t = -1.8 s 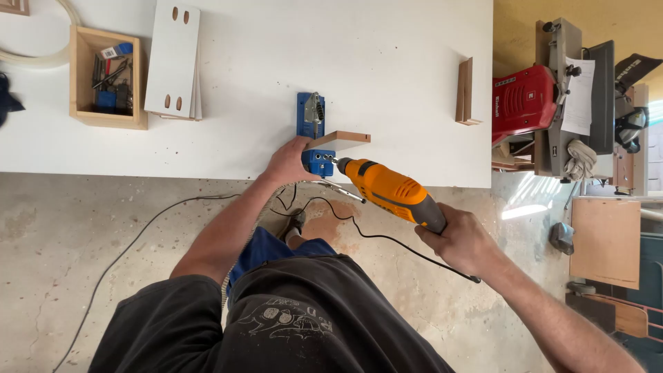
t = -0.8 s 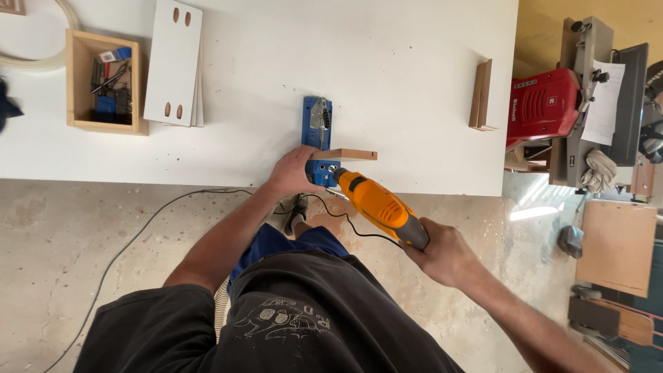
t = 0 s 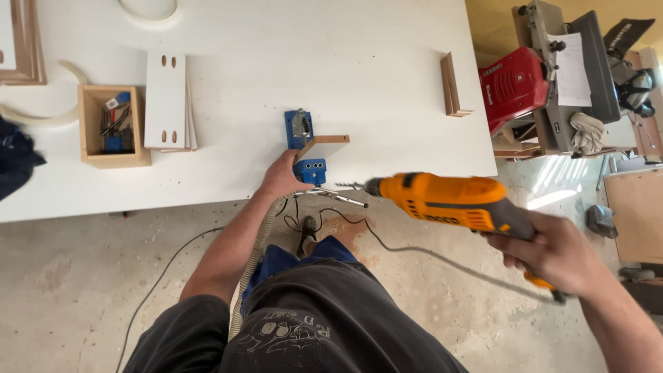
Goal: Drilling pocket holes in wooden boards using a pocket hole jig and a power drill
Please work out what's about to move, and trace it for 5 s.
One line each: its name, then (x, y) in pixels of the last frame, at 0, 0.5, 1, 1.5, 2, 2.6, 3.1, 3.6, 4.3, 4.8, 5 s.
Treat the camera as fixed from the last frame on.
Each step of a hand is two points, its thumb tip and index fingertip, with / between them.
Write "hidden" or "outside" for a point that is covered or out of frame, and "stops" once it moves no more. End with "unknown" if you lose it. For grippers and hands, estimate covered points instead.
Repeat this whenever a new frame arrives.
orange corded power drill: (454, 201) (431, 153) (390, 106) (385, 110) stops
white laminated board: (323, 145) (323, 145) (323, 145) (323, 145) (322, 150) (331, 106) (278, 109) (315, 137) (312, 151) stops
jig toggle clamp lever with black grip: (304, 124) (304, 124) (309, 124) (303, 125) (298, 121) (300, 113) (303, 105) stops
left hand: (313, 187)/(300, 153) (315, 188)/(299, 155) (318, 139)/(313, 119) (314, 130)/(309, 121) (304, 131)/(303, 125) (283, 129)/(293, 150) (293, 131)/(278, 114) (317, 151)/(305, 146) (308, 186)/(296, 158) (314, 191)/(295, 157) (314, 192)/(295, 157)
right hand: (494, 243)/(497, 246) (445, 180)/(432, 176) (405, 124)/(394, 122) (395, 125)/(388, 136) (326, 157)/(319, 144) (334, 119)/(339, 123) (316, 166)/(321, 155) (320, 155)/(321, 151) (320, 161)/(315, 159) stops

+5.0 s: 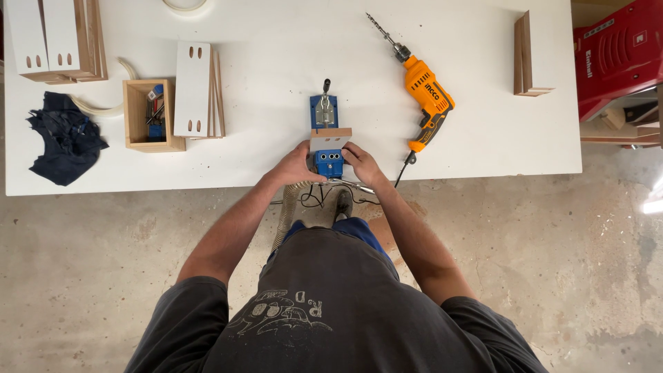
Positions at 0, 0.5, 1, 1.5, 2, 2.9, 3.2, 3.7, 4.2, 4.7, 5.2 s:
orange corded power drill: (427, 88) (427, 88) (427, 88) (427, 88) (427, 88) (427, 88) (427, 88) (427, 88) (427, 88) (430, 93) (449, 103)
jig toggle clamp lever with black grip: (326, 86) (326, 86) (326, 86) (326, 86) (326, 86) (327, 87) (324, 104) (326, 111) stops
left hand: (329, 183)/(315, 145) (329, 182)/(315, 146) (330, 182)/(316, 145) (331, 182)/(317, 144) (330, 181)/(316, 145) (327, 184)/(316, 140) (323, 184)/(313, 140) (328, 181)/(318, 142) (329, 179)/(318, 144) (327, 170)/(298, 139) (306, 145)/(302, 130)
right hand: (336, 148)/(335, 147) (336, 149)/(334, 150) (337, 150)/(334, 149) (337, 151)/(335, 150) (337, 151)/(336, 150) (327, 78)/(326, 73) (320, 96)/(316, 100) (324, 107)/(318, 104) (329, 114)/(322, 105) (445, 111)/(424, 120) (466, 140)/(438, 150)

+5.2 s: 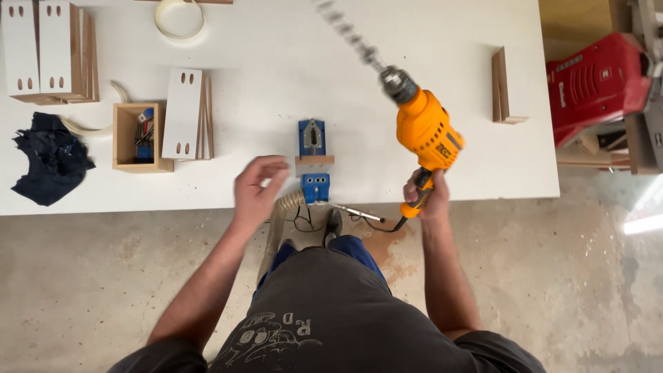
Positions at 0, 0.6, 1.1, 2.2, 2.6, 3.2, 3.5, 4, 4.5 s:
orange corded power drill: (428, 133) (363, 291) (360, 263) (340, 228) (335, 220) (328, 214) (329, 210) (325, 205) (331, 208)
left hand: (287, 173)/(283, 158) (321, 248)/(348, 266) (329, 209)/(357, 229) (314, 187)/(350, 193) (306, 182)/(339, 191) (314, 205)/(306, 159) (318, 202)/(309, 165) stops
right hand: (442, 168)/(416, 177) (376, 336)/(384, 341) (358, 319)/(373, 340) (322, 280)/(341, 300) (322, 269)/(338, 282) (348, 257)/(364, 267) (353, 254)/(371, 258) (349, 250)/(367, 250) (357, 247)/(372, 245)

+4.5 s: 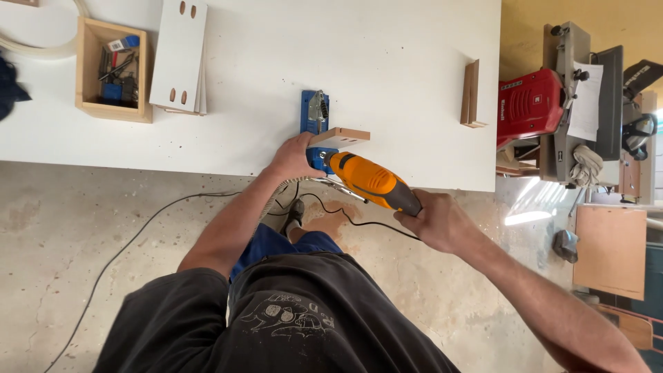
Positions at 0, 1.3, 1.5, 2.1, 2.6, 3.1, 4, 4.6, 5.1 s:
orange corded power drill: (373, 181) (414, 193) (412, 189) (405, 188) (391, 187) (383, 187) (389, 179) (508, 218) (421, 126)
left hand: (325, 176)/(315, 140) (326, 178)/(315, 142) (326, 177)/(314, 143) (326, 177)/(315, 142) (326, 175)/(316, 140) (326, 173)/(317, 139) (327, 179)/(312, 145) (327, 176)/(318, 140) (324, 177)/(298, 139)
right hand: (402, 219)/(414, 218) (451, 238)/(466, 242) (447, 234)/(464, 238) (439, 228)/(454, 231) (421, 227)/(432, 223) (409, 224)/(425, 219) (429, 213)/(429, 200) (536, 260)/(538, 249) (430, 147)/(419, 143)

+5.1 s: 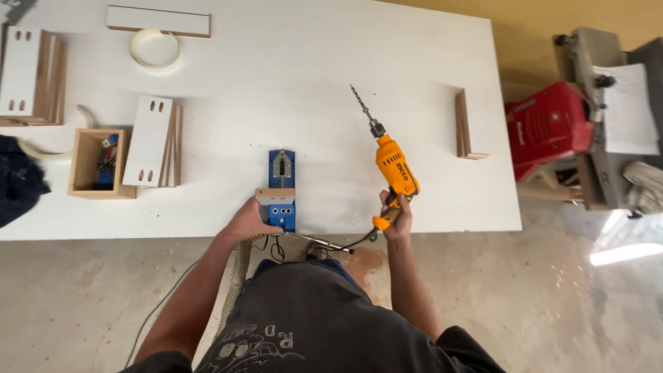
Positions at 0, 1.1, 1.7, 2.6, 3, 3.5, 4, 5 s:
orange corded power drill: (396, 169) (374, 144) stops
white laminated board: (276, 196) (272, 198) (266, 176) (135, 133) (137, 141) stops
white laminated board: (473, 123) (473, 123) (473, 123) (473, 123) (473, 123) (475, 120) (415, 116) (291, 194)
jig toggle clamp lever with black grip: (282, 167) (282, 167) (281, 143) stops
left hand: (279, 234)/(261, 198) (272, 208)/(269, 197) (260, 192)/(256, 180) (164, 148)/(115, 129) (213, 162)/(188, 147) (233, 225)/(221, 222) (311, 172)/(305, 155) (259, 208)/(270, 197)
right hand: (401, 191)/(392, 188) (303, 176)/(307, 161) (252, 146)/(272, 123) (382, 225)/(390, 222) (453, 164)/(464, 165) (467, 138)/(493, 139) (395, 145)/(404, 135) (294, 208)/(297, 202)

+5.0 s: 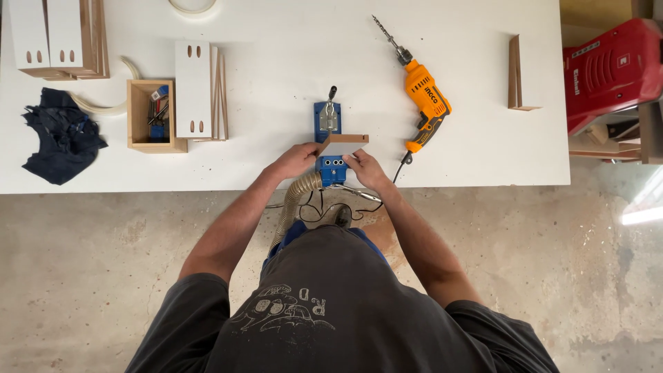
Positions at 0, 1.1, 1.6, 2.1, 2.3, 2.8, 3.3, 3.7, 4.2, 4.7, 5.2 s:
white laminated board: (343, 144) (338, 148) (338, 147) (337, 148) (338, 148) (337, 148) (339, 147) (337, 145) (336, 148) (326, 152) (334, 147)
jig toggle clamp lever with black grip: (333, 93) (333, 93) (333, 93) (333, 93) (333, 93) (333, 93) (333, 93) (333, 93) (326, 119) stops
left hand: (317, 157)/(325, 146) (333, 184)/(322, 148) (333, 185)/(322, 149) (335, 186)/(320, 151) (333, 185)/(321, 150) (334, 185)/(320, 150) (334, 186)/(321, 153) (334, 186)/(323, 150) (331, 187)/(324, 149) (330, 188)/(318, 153) (339, 179)/(310, 140)
right hand: (348, 158)/(348, 153) (341, 156)/(349, 162) (343, 157)/(347, 162) (341, 156)/(350, 163) (341, 156)/(350, 163) (341, 156)/(350, 163) (341, 155)/(351, 164) (346, 94)/(346, 81) (321, 126)/(318, 124) (426, 129)/(436, 140) (442, 119)/(427, 131)

